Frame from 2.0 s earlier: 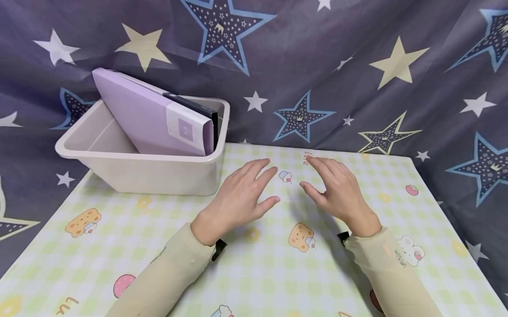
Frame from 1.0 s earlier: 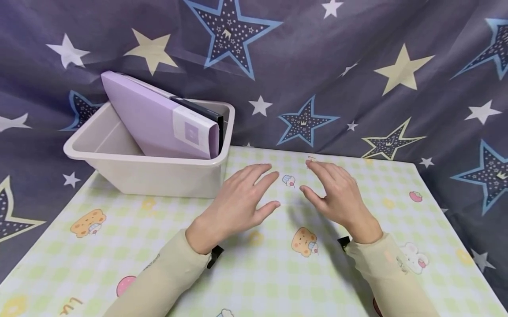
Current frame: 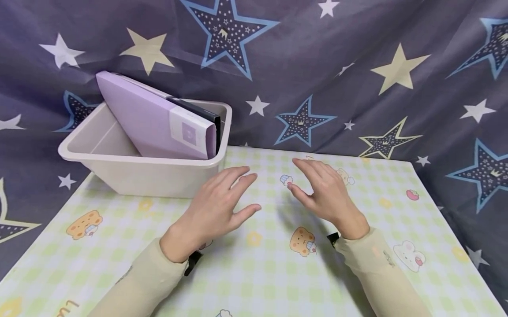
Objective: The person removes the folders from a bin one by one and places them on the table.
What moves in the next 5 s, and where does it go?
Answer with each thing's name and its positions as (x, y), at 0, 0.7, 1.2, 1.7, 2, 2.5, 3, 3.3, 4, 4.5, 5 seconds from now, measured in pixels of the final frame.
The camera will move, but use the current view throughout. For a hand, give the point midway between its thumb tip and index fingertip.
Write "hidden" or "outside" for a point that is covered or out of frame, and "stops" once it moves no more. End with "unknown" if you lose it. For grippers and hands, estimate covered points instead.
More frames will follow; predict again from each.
left hand: (251, 191) (235, 188) (225, 182) (202, 170) (189, 162) (172, 158) (150, 151) (140, 149) (116, 146) (89, 143) (68, 143)
right hand: (285, 173) (279, 170) (273, 169) (269, 167) (268, 163) (263, 159) (256, 154) (249, 151) (235, 141) (227, 128) (219, 122)

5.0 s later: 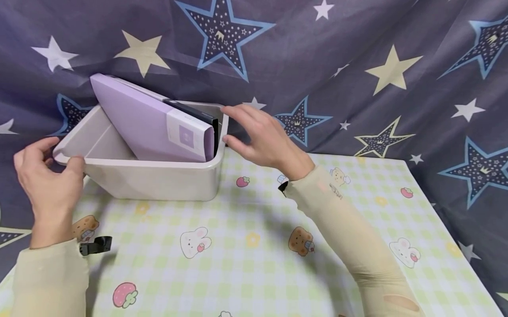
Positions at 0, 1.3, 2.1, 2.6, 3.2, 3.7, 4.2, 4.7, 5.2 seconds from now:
purple folder with white label: (151, 130) (151, 130) (149, 131) (155, 130) (153, 131) (158, 128) (159, 123) (158, 122) (161, 117)
left hand: (63, 147) (70, 151) (73, 151) (78, 151) stops
right hand: (217, 124) (192, 133) (182, 136) (191, 134) (182, 138) (180, 133) (186, 124) (183, 126) (190, 114)

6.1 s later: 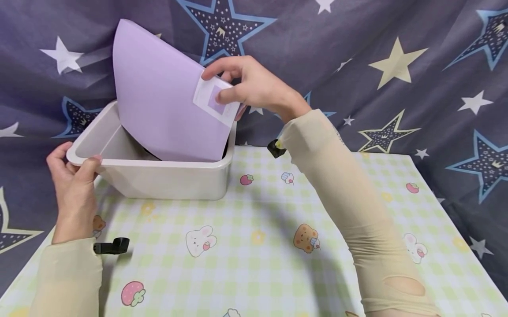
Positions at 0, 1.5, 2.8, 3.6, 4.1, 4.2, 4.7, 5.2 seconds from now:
purple folder with white label: (171, 100) (187, 71) (183, 63) (184, 97) (192, 112) (196, 115) (213, 123) (235, 137)
right hand: (206, 92) (233, 58) (242, 37) (256, 82) (266, 104) (270, 108) (292, 123) (316, 143)

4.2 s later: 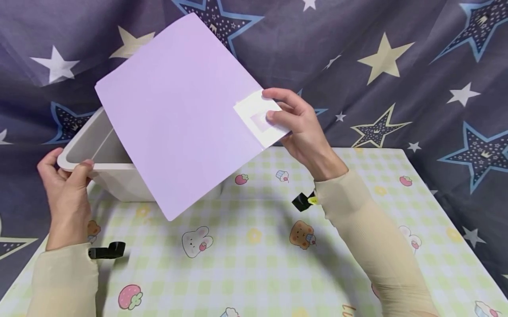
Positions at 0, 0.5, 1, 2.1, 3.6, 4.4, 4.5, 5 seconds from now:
purple folder with white label: (186, 116) (203, 124) (226, 136) (275, 155) (300, 158) (294, 170) (292, 171) (288, 175)
right hand: (260, 107) (281, 121) (306, 140) (350, 167) (364, 174) (344, 179) (341, 180) (331, 183)

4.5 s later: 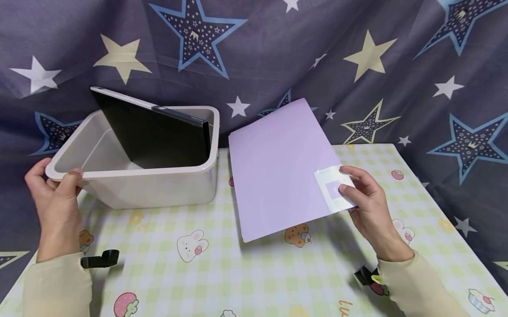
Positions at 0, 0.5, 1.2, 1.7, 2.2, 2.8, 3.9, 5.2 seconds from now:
purple folder with white label: (283, 171) (280, 175) (277, 179) (276, 183) (274, 186) (272, 188) (262, 189) (263, 190)
right hand: (332, 177) (322, 181) (316, 185) (311, 191) (307, 194) (305, 197) (296, 198) (295, 203)

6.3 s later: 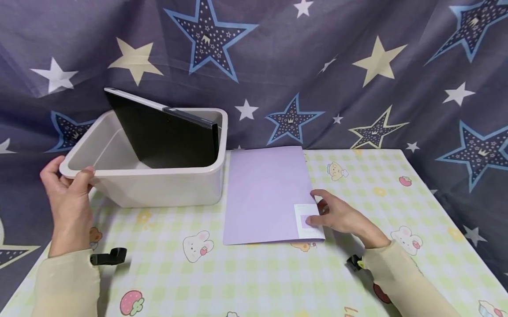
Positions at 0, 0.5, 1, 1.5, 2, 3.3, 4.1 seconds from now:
right hand: (302, 205) (305, 193) (309, 189) (311, 188) (309, 189) (292, 186) (284, 182)

